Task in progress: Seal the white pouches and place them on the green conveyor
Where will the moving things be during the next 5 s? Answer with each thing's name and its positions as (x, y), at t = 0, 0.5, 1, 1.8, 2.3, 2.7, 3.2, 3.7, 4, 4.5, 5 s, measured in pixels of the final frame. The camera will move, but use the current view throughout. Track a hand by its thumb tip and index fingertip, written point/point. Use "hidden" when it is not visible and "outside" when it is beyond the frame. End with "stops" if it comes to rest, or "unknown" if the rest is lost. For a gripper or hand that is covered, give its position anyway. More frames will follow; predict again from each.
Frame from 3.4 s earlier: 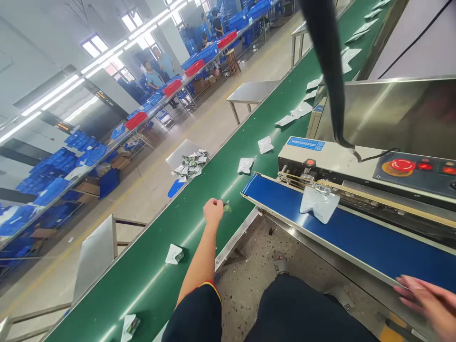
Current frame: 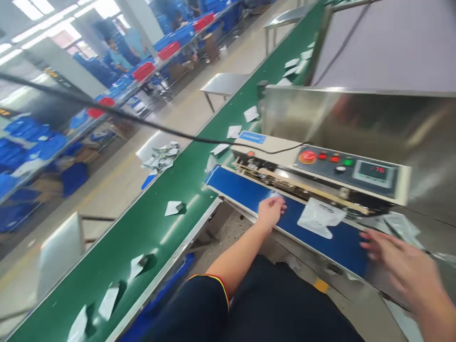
white pouch: (174, 207) (173, 204) (207, 196) (444, 235) (374, 200) (283, 151) (283, 151) (283, 151) (283, 151) hidden hidden
white pouch: hidden hidden hidden hidden (396, 218) (406, 216) outside outside outside (422, 221) (326, 142)
left hand: (281, 198)/(280, 199) (185, 205)/(180, 208) (201, 196)/(198, 202) (353, 215)/(345, 226) (326, 208)/(320, 206) (414, 236)/(411, 235) (450, 261)/outside (348, 209)/(348, 220) (384, 238)/(380, 236) (346, 208)/(339, 219) (327, 213)/(325, 214)

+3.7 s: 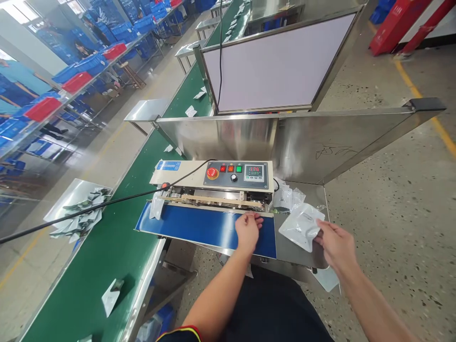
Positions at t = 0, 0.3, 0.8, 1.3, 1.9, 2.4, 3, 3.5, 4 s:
white pouch: (301, 235) (292, 234) (256, 226) (132, 214) (132, 214) (132, 214) (132, 214) hidden hidden
white pouch: hidden hidden hidden hidden (291, 229) (259, 220) (217, 217) stops
white pouch: hidden hidden hidden hidden hidden (292, 199) (286, 200) (312, 231) (300, 228)
left hand: (257, 210)/(262, 218) (279, 225)/(280, 222) (256, 209)/(257, 218) (238, 224)/(241, 222) (279, 223)/(285, 227) (248, 209)/(250, 215) (234, 225)/(235, 225) (301, 233)/(308, 221) (291, 233)/(297, 226)

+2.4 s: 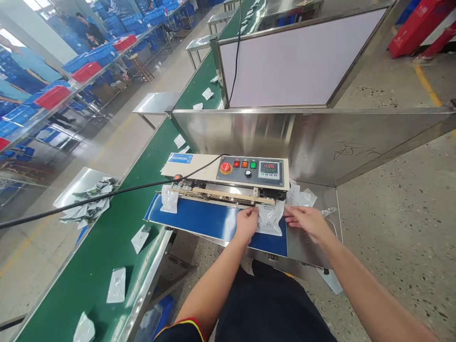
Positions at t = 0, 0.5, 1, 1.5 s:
white pouch: (270, 218) (228, 211) stops
white pouch: (305, 199) (297, 199) (331, 230) (316, 227)
left hand: (260, 205)/(260, 212) (245, 220)/(245, 220) (318, 232)/(325, 220) (305, 231)/(311, 225)
right hand: (288, 204)/(290, 210) (292, 196)/(297, 197) (323, 226)/(334, 231) (326, 227)/(320, 232)

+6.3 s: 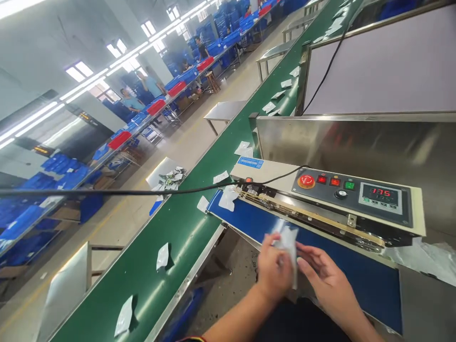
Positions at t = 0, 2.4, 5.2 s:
left hand: (285, 255)/(289, 258) (213, 193)/(208, 195) (200, 203)/(197, 207)
right hand: (305, 258)/(301, 252) (296, 258)/(298, 252) (301, 259)/(305, 262)

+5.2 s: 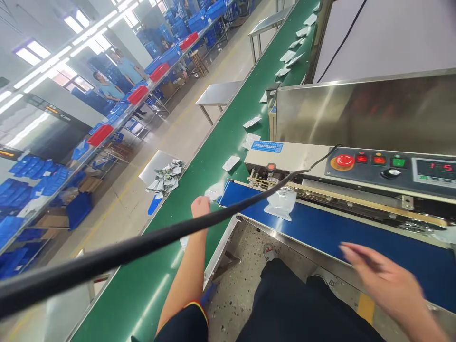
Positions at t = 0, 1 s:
white pouch: (214, 192) outside
left hand: (210, 197)/(207, 202) (431, 239)/(426, 249)
right hand: (342, 248)/(341, 250) outside

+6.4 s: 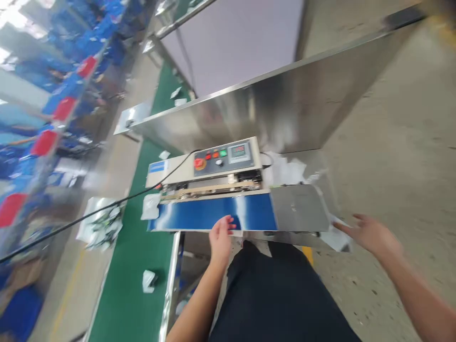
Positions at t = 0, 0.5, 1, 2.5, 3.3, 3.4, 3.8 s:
flat white pouch: (335, 237) (332, 225) (328, 205) (258, 237) (263, 236) stops
small light green object: hidden hidden (354, 248) (264, 229) (275, 229) stops
left hand: (227, 216)/(232, 217) (218, 225)/(225, 225) (260, 233)/(260, 215) (267, 238)/(268, 241) (266, 235)/(264, 240) (265, 234)/(262, 240) (264, 234)/(266, 237)

